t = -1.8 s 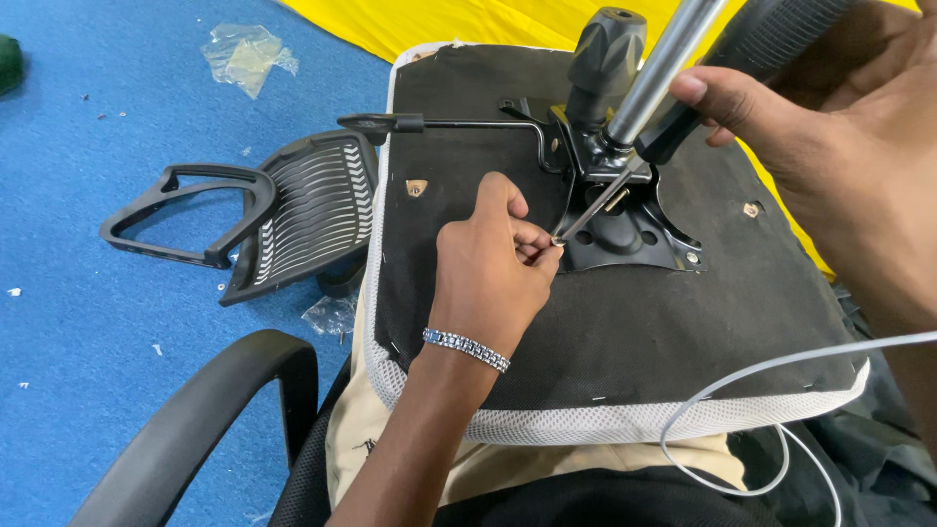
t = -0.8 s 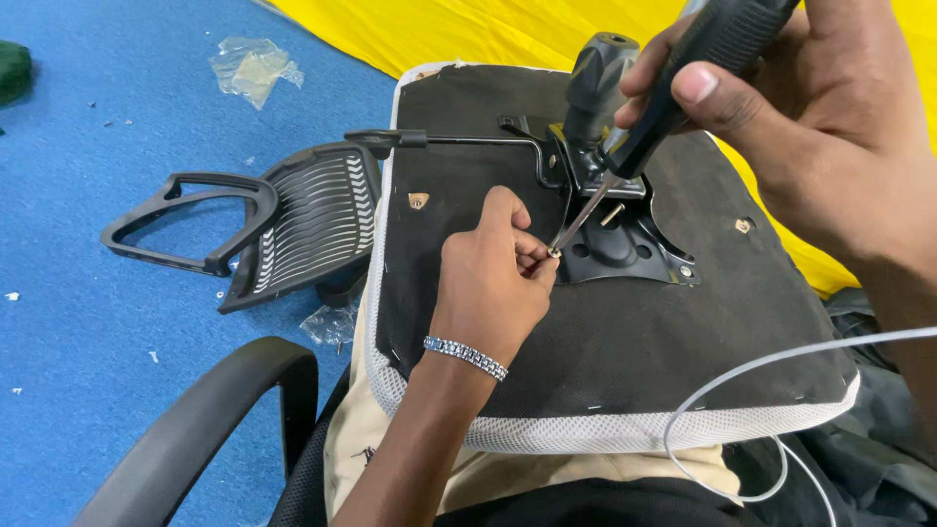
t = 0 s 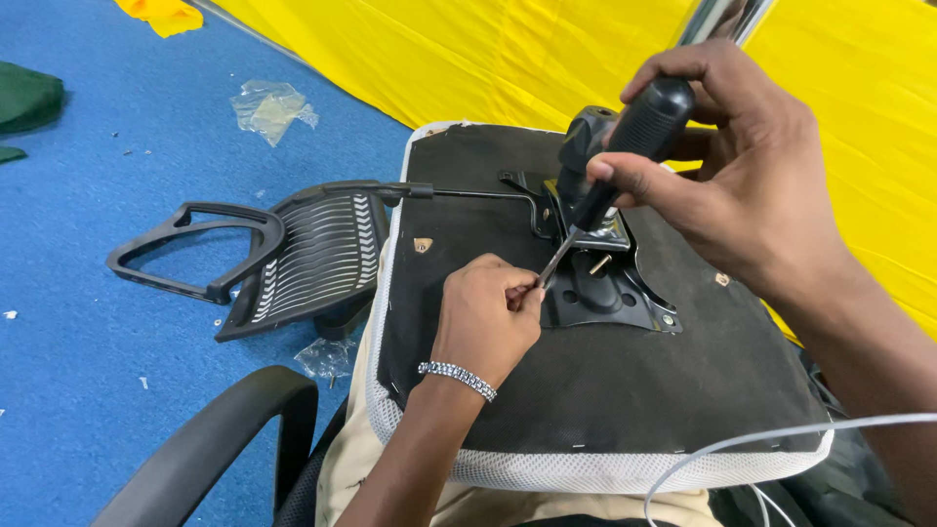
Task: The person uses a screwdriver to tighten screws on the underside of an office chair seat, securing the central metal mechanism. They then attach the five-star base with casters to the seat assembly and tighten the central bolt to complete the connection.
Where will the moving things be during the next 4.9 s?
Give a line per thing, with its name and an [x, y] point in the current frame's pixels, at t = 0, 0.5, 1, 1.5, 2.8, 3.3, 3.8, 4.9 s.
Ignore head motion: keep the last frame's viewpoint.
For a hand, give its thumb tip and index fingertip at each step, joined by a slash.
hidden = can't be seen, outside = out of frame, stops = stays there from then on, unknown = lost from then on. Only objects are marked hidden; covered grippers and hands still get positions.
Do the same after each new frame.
black-handled screwdriver: [609, 187] [614, 179] [599, 177] [597, 177] [589, 195] [699, 213] [722, 244] [602, 205]
left hand: [537, 292]/[538, 282] [540, 294]/[541, 283] [550, 304]/[542, 285] [547, 299]/[541, 287] [541, 295]/[543, 283] [537, 297]/[543, 283] [521, 281]/[523, 287] [516, 281]/[522, 275]
right hand: [602, 165]/[631, 91] [616, 142]/[630, 68] [582, 140]/[605, 73] [596, 161]/[603, 50] [583, 160]/[615, 61] [707, 164]/[711, 134] [759, 179]/[746, 176] [623, 138]/[603, 168]

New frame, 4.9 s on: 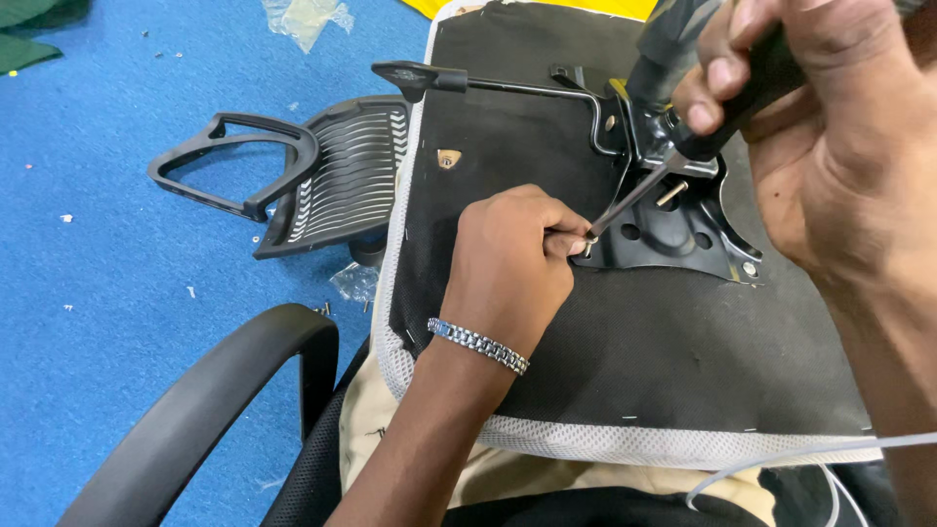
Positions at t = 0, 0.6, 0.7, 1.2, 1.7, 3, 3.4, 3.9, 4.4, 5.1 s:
black-handled screwdriver: [717, 129] [630, 103] [631, 110] [641, 98] [632, 88] [699, 99] [693, 66] [707, 90] [735, 289] [771, 139]
left hand: [573, 228]/[582, 222] [579, 246]/[589, 237] [576, 245]/[587, 242] [600, 234]/[579, 243] [609, 244]/[589, 243] [609, 251]/[586, 235] [605, 242]/[586, 235] [609, 247]/[599, 230] [599, 244]/[577, 240] [562, 247]/[568, 222]
right hand: [779, 18]/[724, 74] [638, 8]/outside [622, 15]/outside [697, 9]/outside [604, 26]/outside [646, 59]/outside [727, 16]/outside [640, 106]/[702, 10] [621, 213]/[634, 226] outside/[925, 97]

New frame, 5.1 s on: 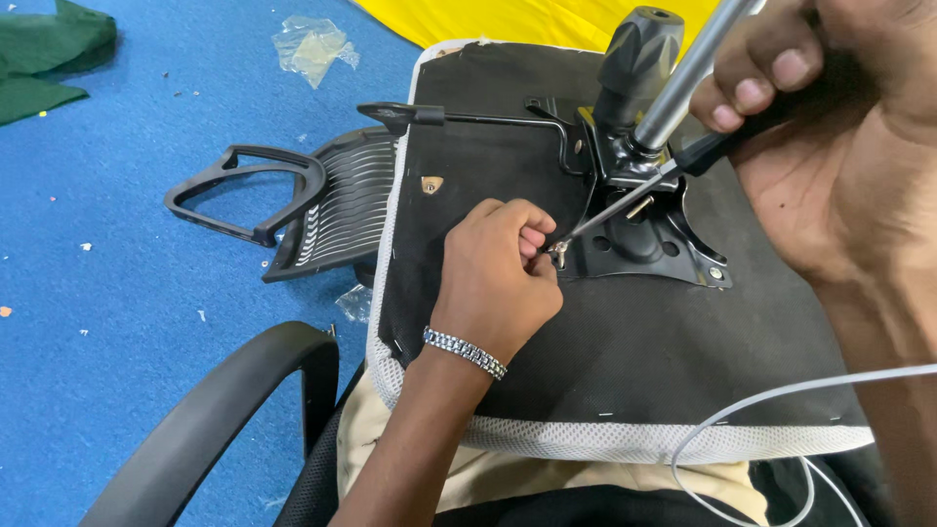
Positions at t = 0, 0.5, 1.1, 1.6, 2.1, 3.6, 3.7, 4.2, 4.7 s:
black-handled screwdriver: [712, 149] [636, 145] [560, 120] [566, 111] [525, 85] [536, 103] [532, 105] [538, 112] [538, 119]
left hand: [545, 254]/[549, 231] [558, 250]/[554, 236] [551, 255]/[551, 244] [577, 242]/[559, 235] [577, 254]/[558, 246] [570, 250]/[548, 250] [569, 249]/[547, 249] [567, 250]/[557, 250] [573, 263]/[555, 255]
right hand: [851, 39]/[833, 110] [696, 10]/[701, 88] [564, 33]/[558, 20] [550, 25]/[527, 19] [449, 52]/[487, 27] outside/[505, 44] outside/[486, 35] outside/[537, 27] outside/[519, 62]

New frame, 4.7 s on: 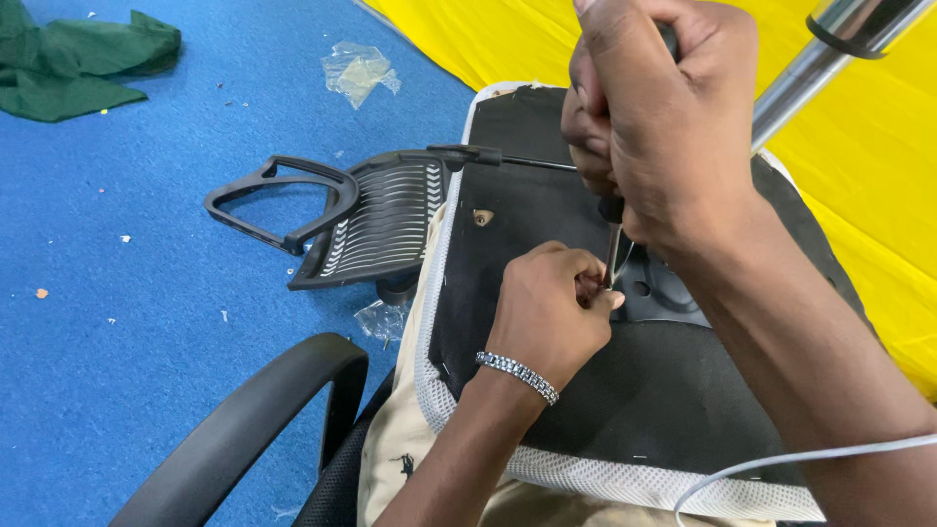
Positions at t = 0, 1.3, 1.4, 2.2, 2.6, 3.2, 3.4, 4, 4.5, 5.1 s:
black-handled screwdriver: [624, 164] [635, 161] [660, 157] [649, 168] [633, 161] [628, 162] [646, 165] [631, 163] [635, 175] [623, 163]
right hand: outside/[612, 113] [583, 27]/[592, 77] [635, 1]/[634, 40] [645, 63]/[634, 70] [645, 10]/[632, 73] [597, 7]/[638, 89] [619, 11]/[622, 73] [623, 42]/[615, 117] [626, 11]/[654, 91] [609, 14]/[606, 89]

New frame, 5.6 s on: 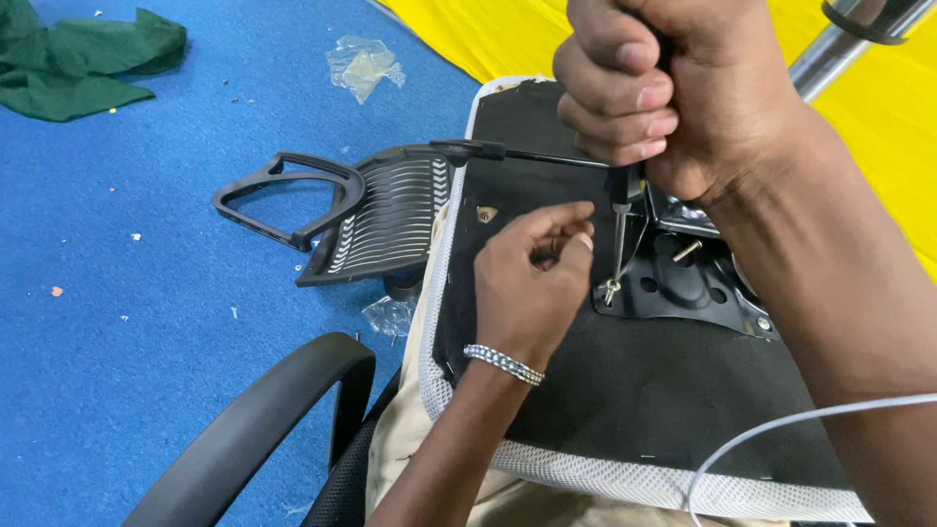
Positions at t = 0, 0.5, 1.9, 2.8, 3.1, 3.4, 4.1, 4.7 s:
black-handled screwdriver: [630, 158] [622, 164] [658, 166] [774, 155] [757, 260] [789, 310] [721, 348] [720, 345]
black chair seat with metal mechanism: [674, 283] [674, 283] [674, 283] [674, 283] [674, 283] [674, 283] [672, 258] [666, 266]
small silver screw: [611, 291] [619, 289] hidden [598, 288] [605, 290] [603, 280] [598, 272] [608, 283]
left hand: [586, 237]/[588, 205] [630, 238]/[628, 220] [699, 179]/[682, 182] [616, 276]/[598, 273] [612, 274]/[619, 267] [508, 205]/[513, 171] [508, 204]/[445, 216] [497, 214]/[458, 241]
right hand: outside/[666, 63] [589, 21]/[618, 86] outside/[727, 68] outside/[846, 64] [672, 139]/[684, 193] [673, 215]/[696, 270] [582, 279]/[612, 267] [600, 287]/[612, 281]

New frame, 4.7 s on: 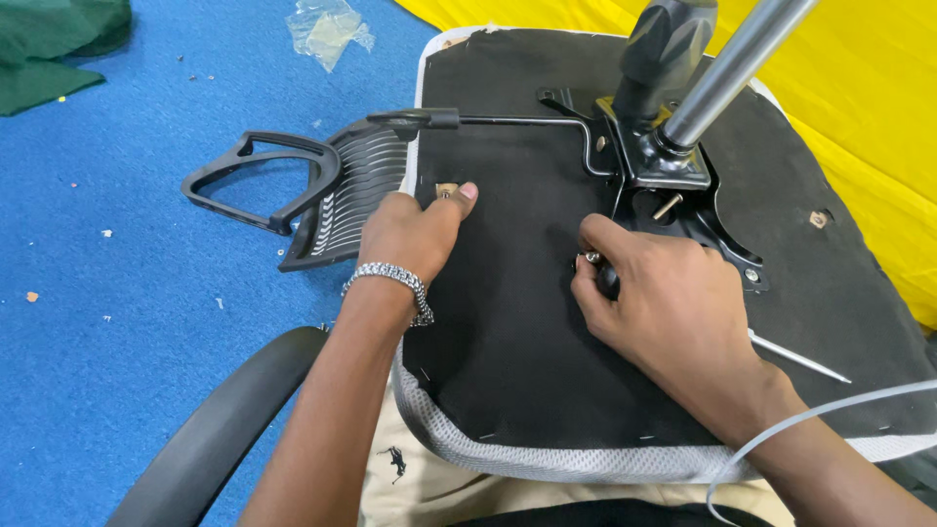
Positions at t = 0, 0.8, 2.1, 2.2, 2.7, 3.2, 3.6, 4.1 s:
black-handled screwdriver: [710, 319] [838, 348] [841, 349] [848, 335] [890, 266] [820, 314] [745, 367] [728, 374]
black chair seat with metal mechanism: [647, 239] [691, 261] [636, 250] [635, 252] [668, 248] [716, 256] [705, 272] [663, 251]
small silver screw: [591, 258] [718, 291] [733, 270] [742, 267] [801, 223] [815, 223] [824, 233] [786, 223]
left hand: [469, 190]/[431, 221] [574, 316]/[508, 341] [471, 139]/[412, 107] [466, 149]/[402, 118] [581, 322]/[443, 274] [596, 350]/[472, 292] [617, 353]/[545, 262] [516, 116]/[470, 82]
right hand: [581, 263]/[593, 256] [708, 306]/[721, 289] [707, 280]/[725, 260] [719, 276]/[734, 256] [790, 243]/[796, 217] [735, 269]/[754, 254] [598, 282]/[656, 253] [598, 289]/[621, 283]

